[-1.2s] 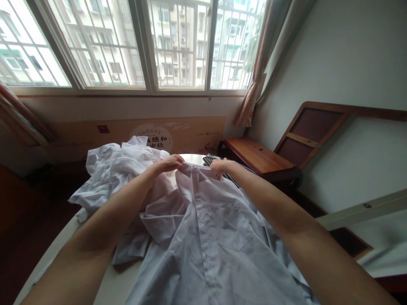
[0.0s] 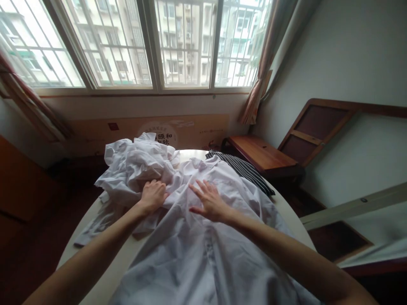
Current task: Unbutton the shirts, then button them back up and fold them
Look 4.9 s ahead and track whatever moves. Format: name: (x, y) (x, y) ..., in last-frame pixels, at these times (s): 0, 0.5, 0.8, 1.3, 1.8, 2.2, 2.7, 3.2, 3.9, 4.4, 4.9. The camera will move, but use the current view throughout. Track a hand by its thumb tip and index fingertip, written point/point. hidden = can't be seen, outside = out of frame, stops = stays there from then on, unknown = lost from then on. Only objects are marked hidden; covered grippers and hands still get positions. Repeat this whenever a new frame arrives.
white button-up shirt: (205, 233) (203, 251) (201, 253) (204, 248) (207, 237) (203, 225) (199, 224) (200, 230) (200, 225) stops
left hand: (168, 195)/(164, 195) (153, 202)/(155, 195) (123, 195)/(129, 180) (88, 183)/(91, 183) (168, 175)/(165, 174) (138, 149)/(134, 149) (152, 154)/(153, 146) (186, 209)/(189, 194) (186, 175)/(184, 175) (187, 171)/(188, 171) (190, 170)/(188, 171)

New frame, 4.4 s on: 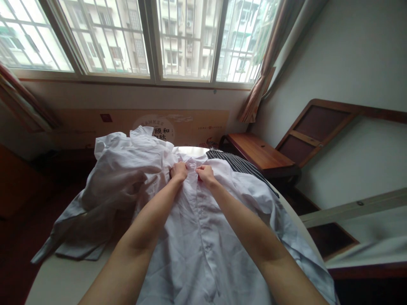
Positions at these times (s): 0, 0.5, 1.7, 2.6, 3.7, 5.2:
white button-up shirt: (198, 225) (199, 225) (198, 223) (198, 222) (199, 233) (198, 231)
left hand: (186, 170)/(187, 170) (190, 168)/(188, 170) (190, 171)/(191, 173) (190, 169)/(191, 171) (190, 206)/(192, 196) (190, 182)/(190, 184)
right hand: (194, 170)/(195, 172) (195, 169)/(193, 170) (194, 172)/(192, 171) (191, 169)/(191, 169) (196, 199)/(197, 190) (196, 182)/(193, 182)

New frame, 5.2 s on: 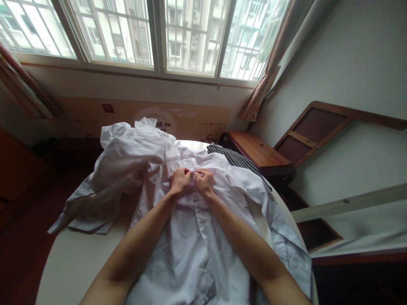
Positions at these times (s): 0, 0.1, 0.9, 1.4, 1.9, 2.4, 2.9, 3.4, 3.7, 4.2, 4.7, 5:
white button-up shirt: (196, 216) (196, 216) (196, 216) (196, 216) (196, 217) (196, 220) (198, 225) (196, 227) (196, 227) (196, 232) (198, 233) (194, 234)
left hand: (191, 172)/(191, 175) (191, 173)/(191, 175) (192, 171)/(193, 176) (191, 171)/(193, 175) (192, 175)/(192, 176) (190, 206)/(189, 187) (191, 260)/(192, 221) outside/(179, 302) outside outside outside (181, 199)/(182, 201)

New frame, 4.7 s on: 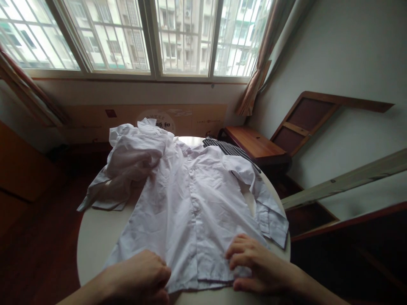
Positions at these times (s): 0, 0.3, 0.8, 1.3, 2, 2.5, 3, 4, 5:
white button-up shirt: (193, 202) (191, 207) (195, 205) (195, 205) (194, 204) (194, 203) (194, 203) (194, 202) (193, 185)
left hand: (165, 289)/(160, 289) (180, 181)/(181, 182) (192, 191)/(192, 190) (191, 189)/(190, 190) (191, 187)/(191, 189) (190, 188)/(191, 191) (191, 187)/(191, 190) (190, 184)/(192, 186) (173, 172)/(170, 175)
right hand: (231, 277)/(231, 268) (186, 190)/(193, 186) (198, 188)/(196, 190) (196, 188)/(196, 188) (195, 187)/(193, 186) (194, 188)/(191, 187) (194, 186)/(192, 190) (191, 185)/(192, 187) (217, 166)/(218, 167)

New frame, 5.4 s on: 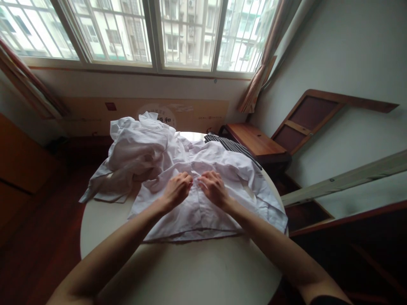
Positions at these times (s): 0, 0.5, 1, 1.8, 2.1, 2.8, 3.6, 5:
white button-up shirt: (195, 180) (195, 179) (196, 177) (196, 177) (196, 177) (196, 177) (195, 176) (193, 196)
left hand: (190, 181)/(190, 181) (192, 184)/(192, 185) (194, 181)/(194, 183) (194, 183)/(194, 185) (196, 182)/(194, 185) (196, 181)/(194, 184) (200, 181)/(197, 186) unknown
right hand: (202, 181)/(200, 178) (199, 185)/(201, 184) (200, 179)/(199, 182) (197, 181)/(196, 183) (198, 181)/(197, 183) (196, 183)/(196, 182) (197, 184)/(196, 185) (246, 264)/(230, 248)

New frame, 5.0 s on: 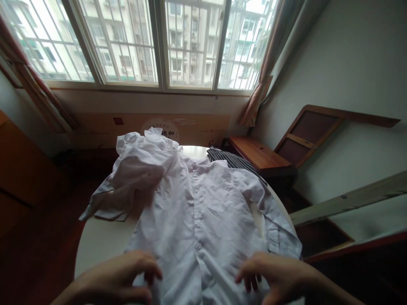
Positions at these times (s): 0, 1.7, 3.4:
white button-up shirt: (196, 216) (198, 207) (196, 210)
right hand: (257, 302)/(237, 281) (196, 273)/(198, 273) (221, 181)/(201, 181)

